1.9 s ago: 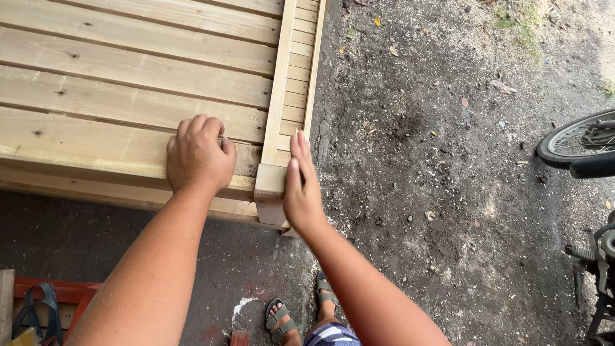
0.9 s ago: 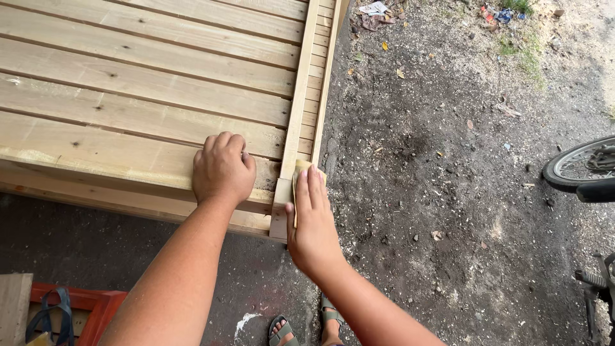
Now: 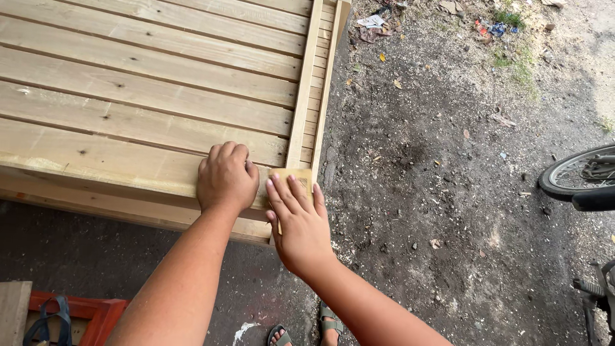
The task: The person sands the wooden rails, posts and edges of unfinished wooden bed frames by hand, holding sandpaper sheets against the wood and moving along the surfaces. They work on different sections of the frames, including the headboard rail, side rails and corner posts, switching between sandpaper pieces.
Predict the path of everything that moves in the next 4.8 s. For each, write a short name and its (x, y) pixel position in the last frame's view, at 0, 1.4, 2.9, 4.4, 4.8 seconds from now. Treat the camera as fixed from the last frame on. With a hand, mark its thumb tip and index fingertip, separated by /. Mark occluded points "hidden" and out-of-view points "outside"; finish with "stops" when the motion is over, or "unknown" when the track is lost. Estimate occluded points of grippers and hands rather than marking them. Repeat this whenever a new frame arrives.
folded sandpaper, black with tan backing: (291, 185) (281, 173) (304, 190) hidden (303, 200)
left hand: (248, 162)/(245, 156) (230, 169)/(200, 156) (308, 194)/(265, 199) (265, 217)/(259, 198) (263, 216)/(260, 196)
right hand: (270, 214)/(269, 182) (307, 202)/(283, 194) (304, 191)/(286, 179) (296, 222)/(294, 202) (298, 212)/(303, 179)

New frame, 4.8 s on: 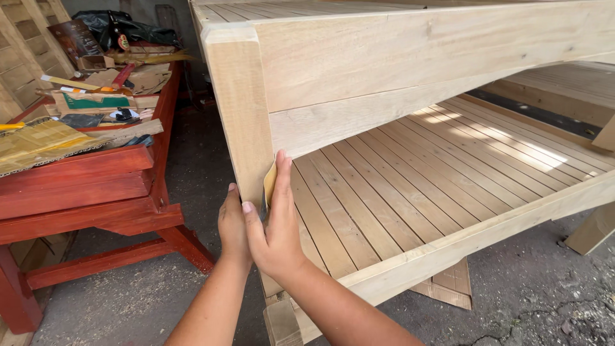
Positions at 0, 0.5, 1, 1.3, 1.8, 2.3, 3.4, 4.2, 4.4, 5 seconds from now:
folded sandpaper, black with tan backing: (270, 185) (291, 233) (277, 126) (271, 52) (272, 41) (275, 61) (282, 191) (269, 187) (273, 182) (276, 221)
left hand: (230, 176)/(258, 168) (229, 177)/(255, 172) (229, 171)/(257, 163) (228, 172)/(253, 164) (234, 166)/(244, 155) (251, 167)/(235, 157) (240, 180)/(244, 167) (224, 189)/(233, 175) (224, 188)/(231, 173) (224, 187)/(237, 173)
right hand: (252, 199)/(292, 151) (303, 229)/(295, 210) (275, 144)/(271, 114) (272, 82)/(269, 58) (273, 62)/(269, 38) (274, 89)/(272, 68) (274, 186)/(263, 170) (267, 173)/(250, 168) (270, 172)/(252, 169) (278, 216)/(265, 215)

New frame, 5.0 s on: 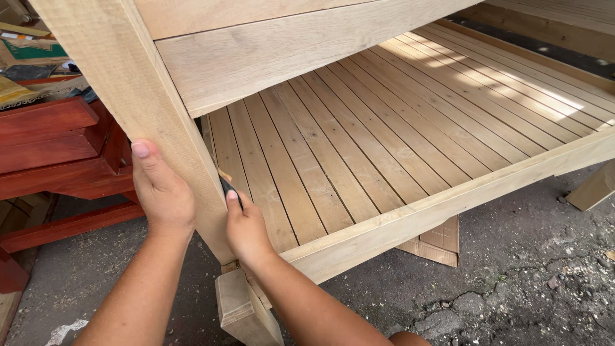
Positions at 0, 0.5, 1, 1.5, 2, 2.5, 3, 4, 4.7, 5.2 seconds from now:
folded sandpaper, black with tan backing: (227, 184) (234, 205) (241, 220) (251, 238) (289, 185) (180, 132) (212, 179) (231, 209) (216, 180) (204, 180)
left hand: (136, 146)/(169, 128) (142, 144)/(171, 131) (143, 144)/(172, 130) (153, 142)/(166, 124) (253, 195)/(251, 194) (197, 204)/(198, 197) (232, 229)/(228, 222) (245, 259)/(244, 257) (218, 203)/(240, 179) (213, 189)/(237, 165)
right hand: (226, 178)/(216, 177) (231, 203)/(221, 188) (244, 231)/(234, 223) (247, 231)/(239, 225) (282, 200)/(283, 178) (286, 216)/(295, 206) (285, 218)/(295, 211) stops

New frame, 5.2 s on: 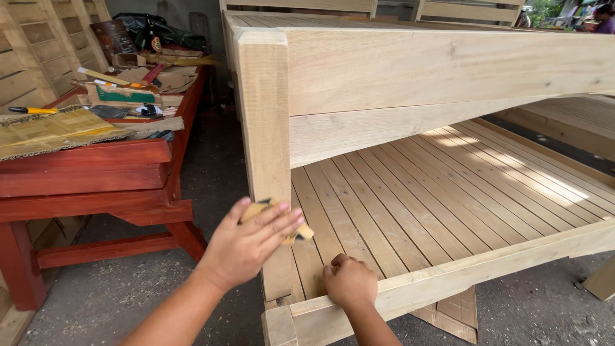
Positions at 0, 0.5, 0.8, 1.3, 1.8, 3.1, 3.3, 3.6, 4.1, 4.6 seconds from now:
folded sandpaper, black with tan backing: (276, 221) (259, 84) (234, 70) (258, 190) (257, 205) (276, 153) (271, 72) (270, 192) (268, 224) (256, 209)
left hand: (281, 230)/(305, 212) (286, 104)/(269, 39) (269, 46)/outside (269, 168)/(229, 135) (270, 193)/(233, 160) (287, 146)/(235, 110) (287, 80)/(224, 33) (295, 180)/(279, 145) (304, 228)/(279, 173) (281, 208)/(290, 174)
right hand: (323, 264)/(332, 263) (320, 259)/(330, 255) (318, 255)/(330, 252) (320, 259)/(330, 254) (286, 221)/(269, 226) (288, 236)/(272, 224) stops

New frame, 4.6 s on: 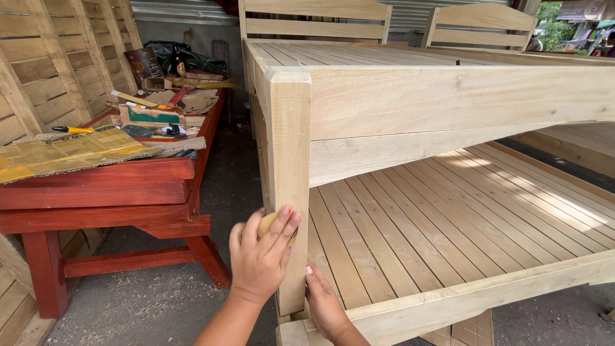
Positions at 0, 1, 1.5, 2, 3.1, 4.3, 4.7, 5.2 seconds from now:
folded sandpaper, black with tan backing: (274, 226) (270, 124) (285, 201) (286, 225) (280, 303) (271, 305) (296, 297) (302, 291)
left hand: (297, 225)/(306, 194) (294, 158)/(310, 134) (289, 228)/(311, 216) (282, 252)/(307, 241) (279, 320)/(306, 306) (276, 317)/(301, 309) (289, 314)/(306, 306) (295, 308)/(314, 299)
right hand: (302, 250)/(288, 237) (318, 262)/(319, 246) (334, 278)/(335, 258) (334, 279)/(334, 258) (329, 283)/(333, 264) stops

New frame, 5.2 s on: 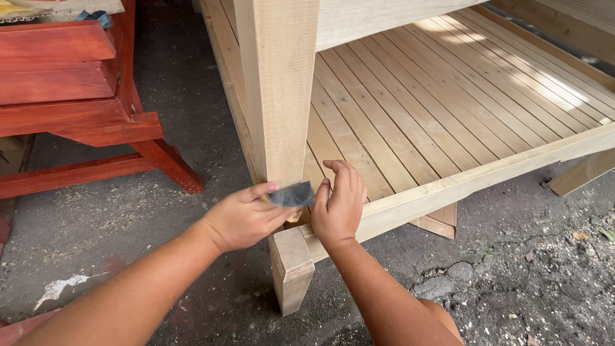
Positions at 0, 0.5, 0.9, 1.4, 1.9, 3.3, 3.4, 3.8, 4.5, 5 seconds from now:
folded sandpaper, black with tan backing: (292, 195) (226, 171) (240, 188) (227, 107) (267, 192) (218, 180) (220, 155) outside outside outside
left hand: (287, 214)/(306, 202) (205, 162)/(227, 169) (255, 196)/(250, 188) (185, 100)/(197, 42) (287, 176)/(258, 128) (270, 145)/(201, 87) (231, 121)/(193, 82) outside outside outside
right hand: (326, 182)/(327, 163) (322, 180)/(325, 161) (315, 179)/(324, 157) (312, 175)/(325, 155) (311, 178)/(326, 159) (311, 97)/(286, 100) (305, 86)/(284, 82) (297, 76)/(277, 73) (294, 81)/(276, 75) (295, 80)/(279, 78)

